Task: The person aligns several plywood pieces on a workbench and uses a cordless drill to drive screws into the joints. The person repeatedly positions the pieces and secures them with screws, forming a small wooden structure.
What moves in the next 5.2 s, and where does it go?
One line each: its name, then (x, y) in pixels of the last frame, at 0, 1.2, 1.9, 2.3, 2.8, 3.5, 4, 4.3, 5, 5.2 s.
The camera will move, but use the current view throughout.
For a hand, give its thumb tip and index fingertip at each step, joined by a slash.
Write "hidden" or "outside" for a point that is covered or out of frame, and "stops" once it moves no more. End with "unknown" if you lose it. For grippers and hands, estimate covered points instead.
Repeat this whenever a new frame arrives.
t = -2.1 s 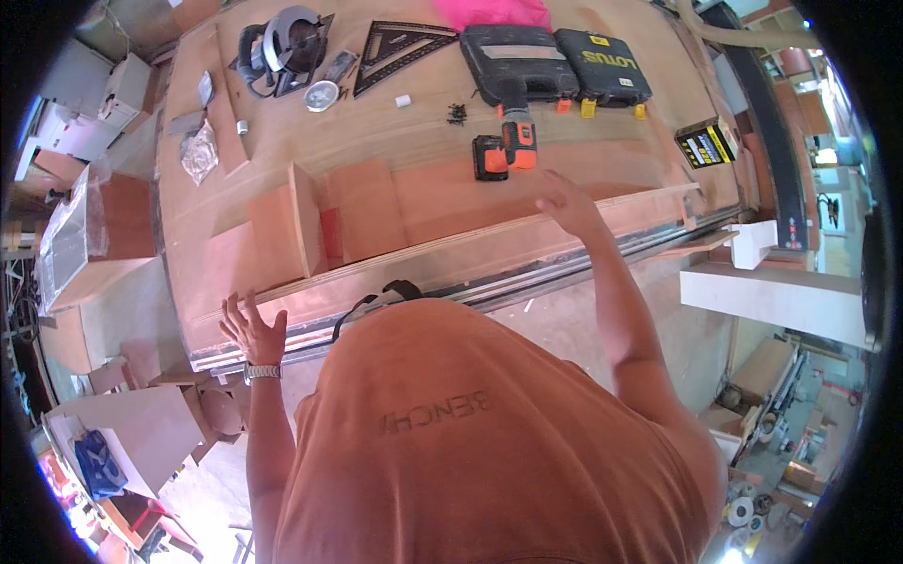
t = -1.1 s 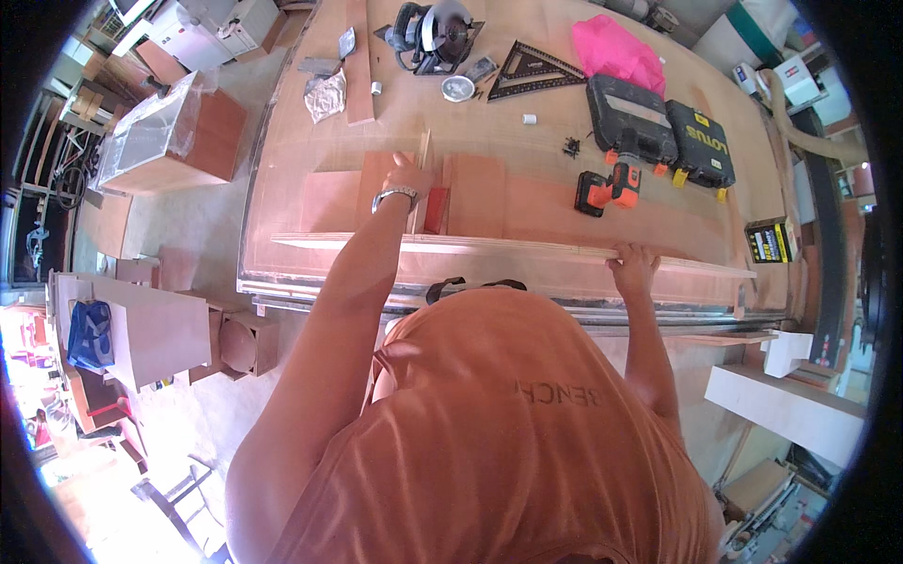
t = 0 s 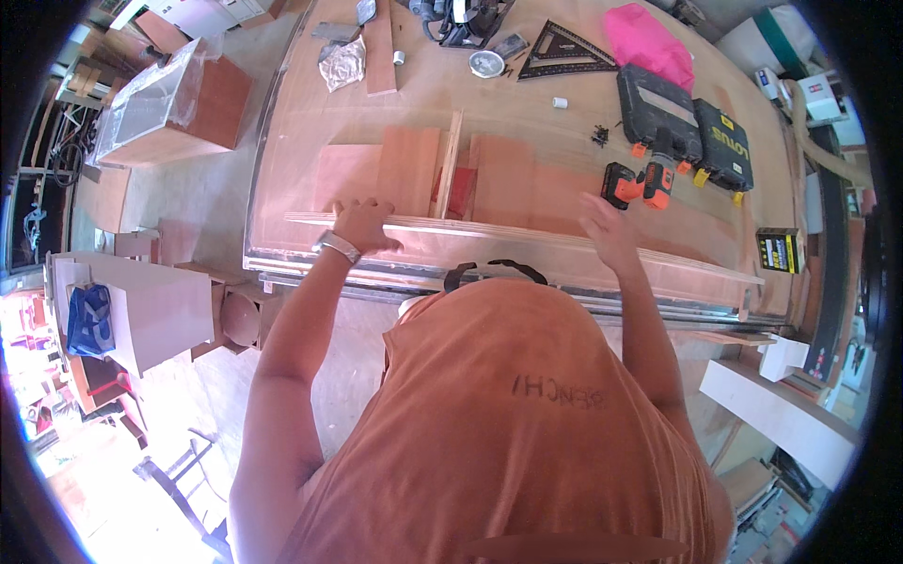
thick plywood panel: (408, 171) (408, 180) (336, 108) (301, 113) (491, 233) (698, 345) (765, 284) (688, 185) (621, 211) (620, 211)
left hand: (396, 237)/(390, 204) (405, 158)/(385, 161) (326, 84)/(303, 87) (224, 123)/(233, 107) (411, 205)/(423, 184) (694, 329)/(697, 314) (658, 260)/(654, 229) (631, 255)/(626, 242) (630, 263)/(629, 253) (630, 266)/(629, 256)
right hand: (580, 222)/(585, 196) (550, 226)/(560, 216) (549, 219)/(559, 210) (536, 225)/(544, 210) (572, 287)/(548, 262) (687, 349)/(691, 334) (764, 310)/(769, 300) (701, 195)/(699, 185) (643, 223)/(637, 215) (633, 219)/(632, 220)

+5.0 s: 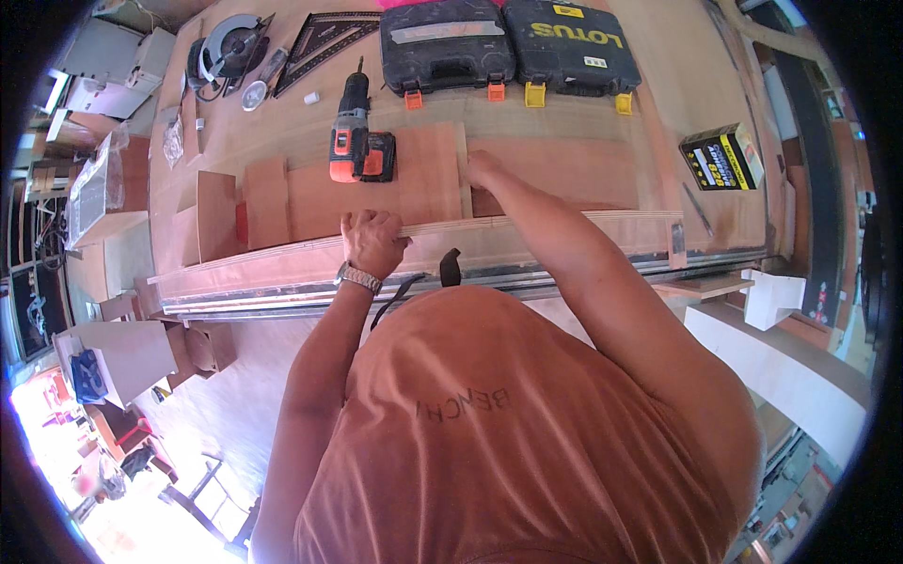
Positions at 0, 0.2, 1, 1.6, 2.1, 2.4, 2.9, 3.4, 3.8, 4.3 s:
thin plywood panel: (267, 202) (267, 202) (286, 210) (268, 207) (191, 109) (342, 31) (521, 146) (496, 174) stops
left hand: (407, 241)/(398, 231) (409, 245)/(400, 234) (280, 182)/(266, 170) (259, 175)/(254, 167) (150, 111)/(135, 108) (278, 2)/outside (445, 148)/(407, 135) (454, 197)/(402, 159) (461, 188)/(405, 162) (450, 208)/(406, 159)
right hand: (475, 177)/(469, 170) (457, 178)/(465, 178) (486, 184)/(491, 180) (470, 184)/(482, 185) (516, 249)/(511, 213) (508, 163)/(529, 96) (541, 139)/(545, 129) (520, 172)/(532, 150) (514, 176)/(529, 148) (504, 176)/(509, 148)

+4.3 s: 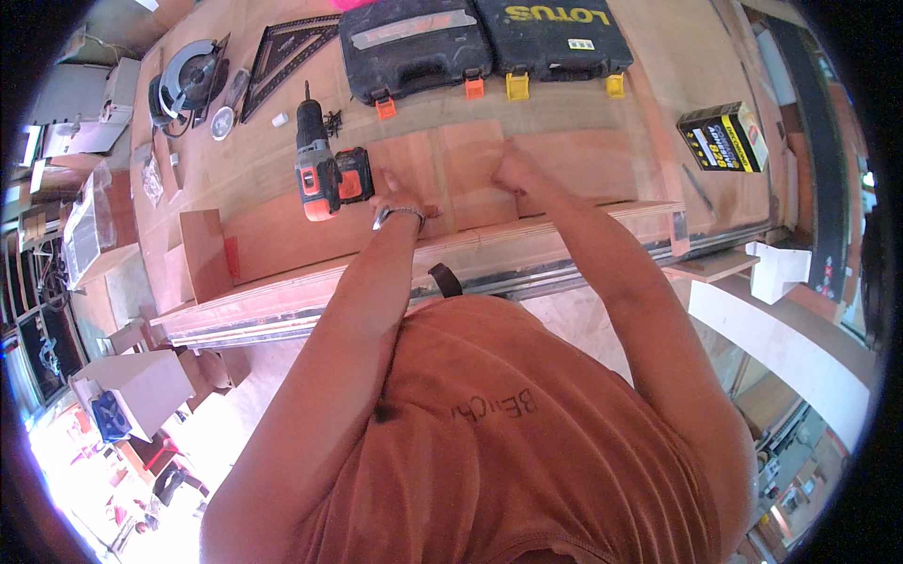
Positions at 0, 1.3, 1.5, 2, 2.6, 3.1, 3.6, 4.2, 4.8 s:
thick plywood panel: (406, 182) (413, 184) (412, 182) (422, 186) (436, 184) (433, 183) (434, 185) (427, 186) (419, 168)
thin plywood panel: (478, 175) (485, 170) (485, 170) (485, 170) (485, 170) (500, 167) (500, 168) (493, 169) (489, 168)
left hand: (438, 216)/(387, 169) (414, 204)/(392, 192) (410, 219)/(382, 185) (416, 215)/(403, 169) (428, 210)/(419, 173) (414, 203)/(395, 165) (424, 199)/(392, 171) (421, 203)/(387, 172) (449, 218)/(439, 194)
right hand: (492, 178)/(494, 145) (563, 235)/(558, 195) (547, 240)/(541, 205) (542, 248)/(537, 233) (545, 248)/(537, 232) (537, 168)/(542, 159) (520, 184)/(516, 167) (515, 188)/(524, 156) (529, 168)/(545, 131)

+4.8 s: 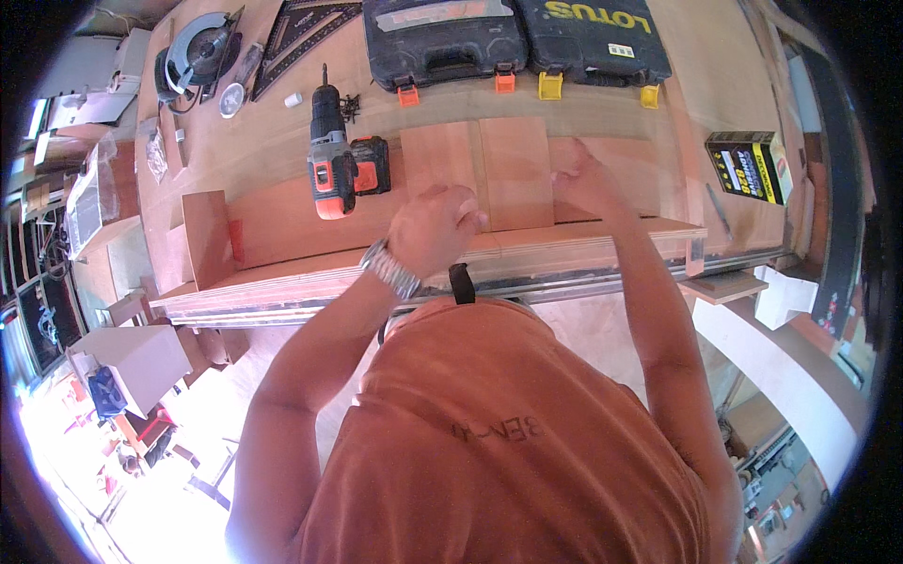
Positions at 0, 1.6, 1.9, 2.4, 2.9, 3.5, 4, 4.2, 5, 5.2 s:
thick plywood panel: (442, 166) (442, 183) (451, 162) (449, 171) (479, 125) (483, 167) (481, 168) stops
thin plywood panel: (516, 173) (499, 199) (499, 199) (499, 199) (499, 199) (499, 199) (522, 178) (522, 177) (533, 177) (520, 182)
left hand: (469, 223)/(461, 195) (462, 190)/(450, 180) (460, 169)/(430, 165) (449, 166)/(440, 168) (469, 123)/(476, 140) (480, 158)/(494, 169) (493, 189)/(470, 172) (498, 194)/(476, 175) (486, 199)/(467, 184) (404, 279)/(397, 270)
right hand: (555, 174)/(575, 137) (484, 159)/(483, 167) (472, 168)/(482, 181) (457, 174)/(469, 179) (480, 137)/(492, 117) (479, 189)/(482, 166) (537, 162)/(551, 145) (531, 166)/(546, 151) (552, 178)/(550, 155) (600, 176)/(611, 148)

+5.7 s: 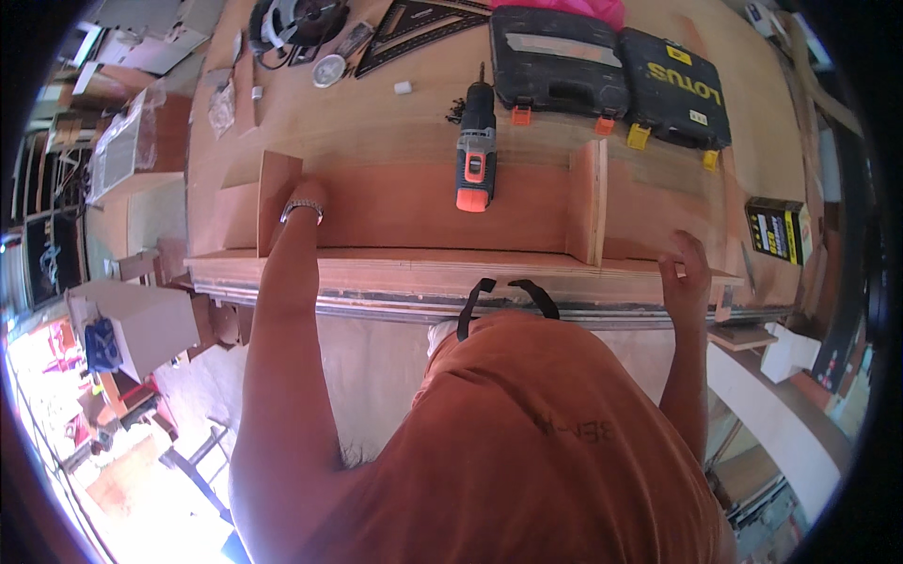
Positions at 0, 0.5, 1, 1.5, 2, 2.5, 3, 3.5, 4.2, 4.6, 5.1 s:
red plastic spreader card: hidden hidden hidden hidden (331, 203) (332, 194) (342, 174) (319, 103) (547, 177) (543, 184) (550, 197)
left hand: (319, 187)/(313, 183) (325, 198)/(316, 179) (314, 192)/(313, 180) (315, 188)/(316, 181) (325, 183)/(326, 176) (330, 195)/(338, 167) (339, 154)/(339, 149) (293, 115)/(294, 102) (523, 178)/(524, 177) (522, 189)/(519, 190) (534, 199)/(529, 198)
right hand: (667, 259)/(674, 238) (640, 287)/(649, 268) (643, 264)/(650, 247) (626, 288)/(635, 272) (623, 273)/(630, 252) (625, 268)/(630, 251) (626, 274)/(631, 256) (649, 259)/(657, 247) (588, 204)/(607, 192) (580, 213)/(593, 206) (591, 217)/(599, 210)

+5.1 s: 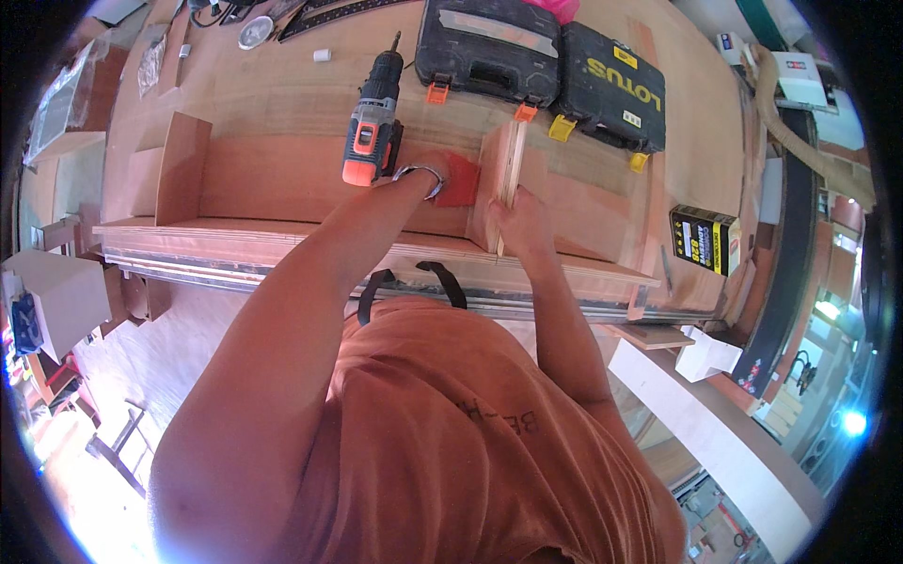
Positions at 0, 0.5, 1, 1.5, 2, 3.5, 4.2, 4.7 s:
thick plywood panel: (501, 185) (503, 187) (493, 189) (477, 188) (476, 187) (455, 186) (458, 186) (474, 188)
thin plywood panel: (538, 193) (538, 193) (526, 198) (510, 187) (503, 185) (507, 194) stops
red plastic spreader card: (457, 179) (464, 184) (471, 186) (491, 179) stops
left hand: (440, 180)/(436, 178) (453, 177)/(448, 178) (478, 161)/(454, 149) (495, 217)/(480, 175) (494, 213)/(479, 179) (465, 100)/(481, 128) (473, 107)/(481, 127) (499, 137)/(492, 124)
right hand: (496, 203)/(507, 197) (493, 202)/(506, 195) (525, 190)/(552, 183) (506, 207)/(539, 183) (511, 201)/(535, 185) (523, 264)/(505, 248) (527, 262)/(508, 245) (540, 279)/(502, 255)

